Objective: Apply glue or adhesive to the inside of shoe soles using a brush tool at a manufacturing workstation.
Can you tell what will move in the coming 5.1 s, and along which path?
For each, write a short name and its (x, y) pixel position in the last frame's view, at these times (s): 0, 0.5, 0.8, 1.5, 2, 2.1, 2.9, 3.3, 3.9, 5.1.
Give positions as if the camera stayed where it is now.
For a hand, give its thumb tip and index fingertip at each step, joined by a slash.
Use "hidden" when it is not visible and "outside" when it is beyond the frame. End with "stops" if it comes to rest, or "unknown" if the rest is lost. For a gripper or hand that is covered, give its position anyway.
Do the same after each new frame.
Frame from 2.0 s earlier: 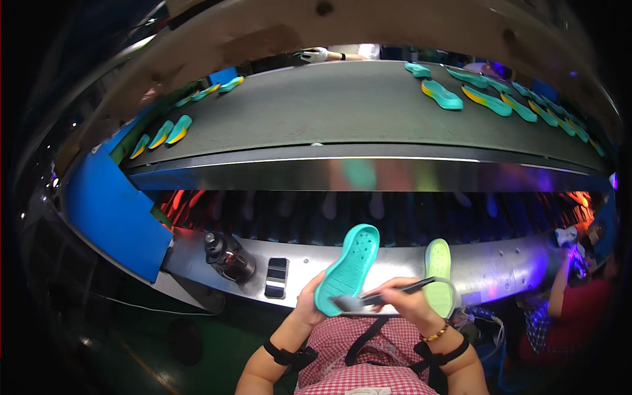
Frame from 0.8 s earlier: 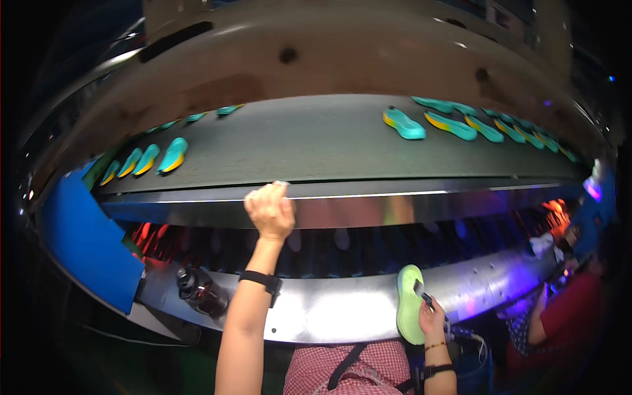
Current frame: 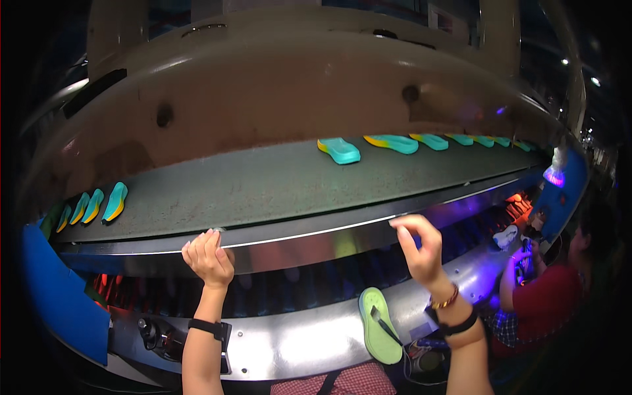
black glue brush with tube: (385, 327) (385, 327) (385, 327) (385, 327) (385, 327) (385, 327) (394, 328) (398, 319) (332, 357) outside
teal and yellow shoe sole: (392, 143) (386, 145) (383, 146) (377, 148) (277, 270) (265, 336) (264, 385) (278, 378) (311, 372) (278, 376)
left hand: (222, 247)/(216, 233) (234, 242)/(230, 234) (240, 243)/(230, 229) (244, 238)/(238, 223) (235, 293)/(246, 267) (242, 338)/(281, 314) (261, 394)/(272, 377) (251, 371)/(280, 361) (272, 355)/(313, 344) (236, 360)/(284, 347)
right hand: (400, 230)/(397, 224) (362, 167)/(360, 144) (296, 153)/(288, 134) (389, 171)/(385, 156) (317, 333)/(307, 319) (323, 388)/(312, 385) (406, 331)/(397, 330) (400, 314)/(397, 311) (334, 354)/(329, 344) outside

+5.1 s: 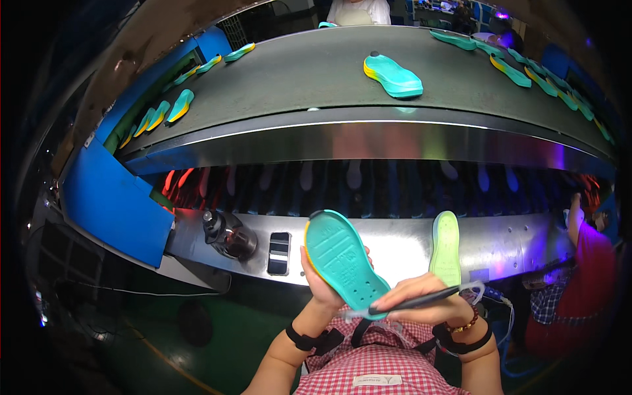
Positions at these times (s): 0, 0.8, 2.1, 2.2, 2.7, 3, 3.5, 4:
black glue brush with tube: (403, 304) (409, 299) (429, 309) (427, 287) (405, 273) (391, 320) (401, 296) (411, 291)
teal and yellow shoe sole: (345, 263) (325, 251) (375, 279) (373, 276) (347, 266) (337, 261) (337, 257) (332, 247)
left hand: (302, 246)/(355, 236) (273, 240)/(331, 222) (345, 274)/(371, 271) (334, 272)/(364, 271) (306, 246)/(359, 236) (296, 250)/(344, 236) (291, 245)/(344, 229) (283, 237)/(339, 218)
right hand: (391, 311)/(381, 299) (400, 309)/(391, 296) (428, 320)/(414, 312) (425, 303)/(416, 291) (395, 281)/(391, 268) (385, 320)/(377, 310) (395, 311)/(387, 295) (406, 310)/(399, 299)

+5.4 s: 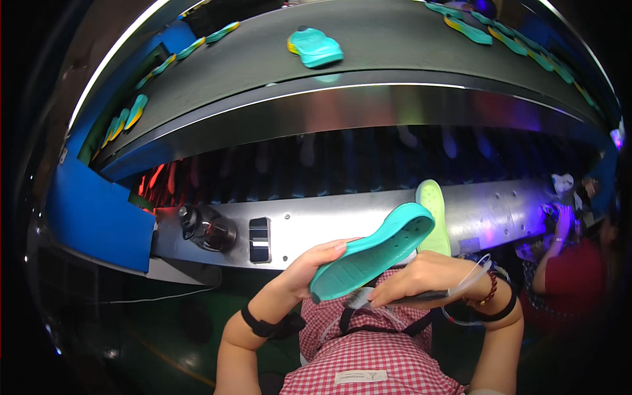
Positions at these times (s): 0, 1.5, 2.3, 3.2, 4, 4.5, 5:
black glue brush with tube: (399, 297) (412, 232) (465, 207) (461, 219) (404, 221) (455, 225) (451, 224)
teal and yellow shoe sole: (373, 253) (367, 231) hidden hidden (149, 93) stops
teal and yellow shoe sole: (315, 47) (315, 47) (315, 47) (315, 47) (315, 47) (285, 44) (277, 98)
left hand: (343, 242)/(367, 240) (346, 230)/(365, 223) (301, 302)/(304, 298) (497, 370)/(507, 349) unknown
right hand: (397, 304)/(377, 300) (403, 232)/(402, 222) (477, 208)/(466, 197) (460, 218)/(454, 208) (408, 224)/(399, 217) (454, 230)/(451, 218) (448, 229)/(446, 218)

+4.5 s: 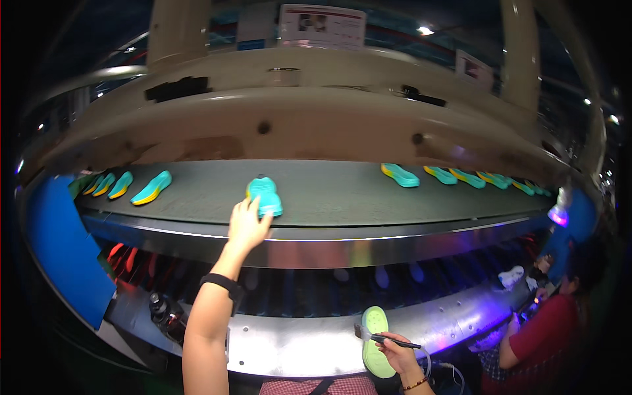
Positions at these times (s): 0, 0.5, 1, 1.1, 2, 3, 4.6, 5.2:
black glue brush with tube: (386, 340) (381, 338) (337, 352) (331, 346) (329, 362) (338, 363) (361, 384) (338, 377)
teal and yellow shoe sole: (264, 197) (252, 239) (298, 364) (300, 365) (302, 359) (274, 334) (282, 353) (279, 355)
left hand: (273, 214)/(260, 197) (239, 274)/(243, 259) (260, 349)/(304, 345) (266, 349)/(308, 346) (270, 340)/(308, 335) (230, 330)/(278, 317) (241, 333)/(278, 334) (241, 341)/(286, 333)
right hand: (385, 343)/(382, 335) (378, 343)/(377, 334) (335, 354)/(330, 346) (328, 349)/(324, 341) (323, 366)/(316, 357) (338, 374)/(330, 365) (354, 392)/(347, 381) (329, 382)/(323, 372)

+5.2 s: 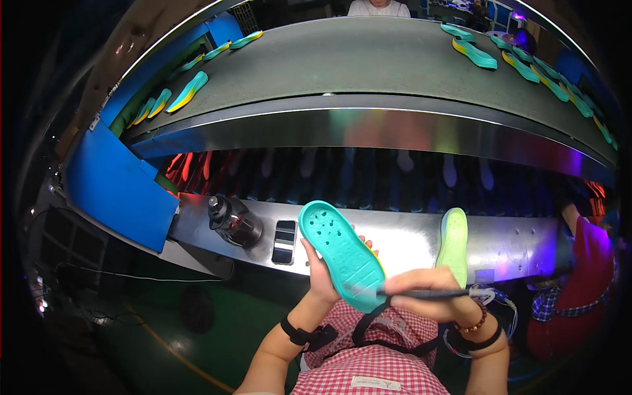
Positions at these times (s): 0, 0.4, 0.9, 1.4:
teal and yellow shoe sole: (343, 256) (341, 242) (358, 220) (367, 215)
left hand: (300, 239)/(353, 227) (298, 232)/(346, 212) (317, 241)/(358, 219) (319, 234)/(364, 217)

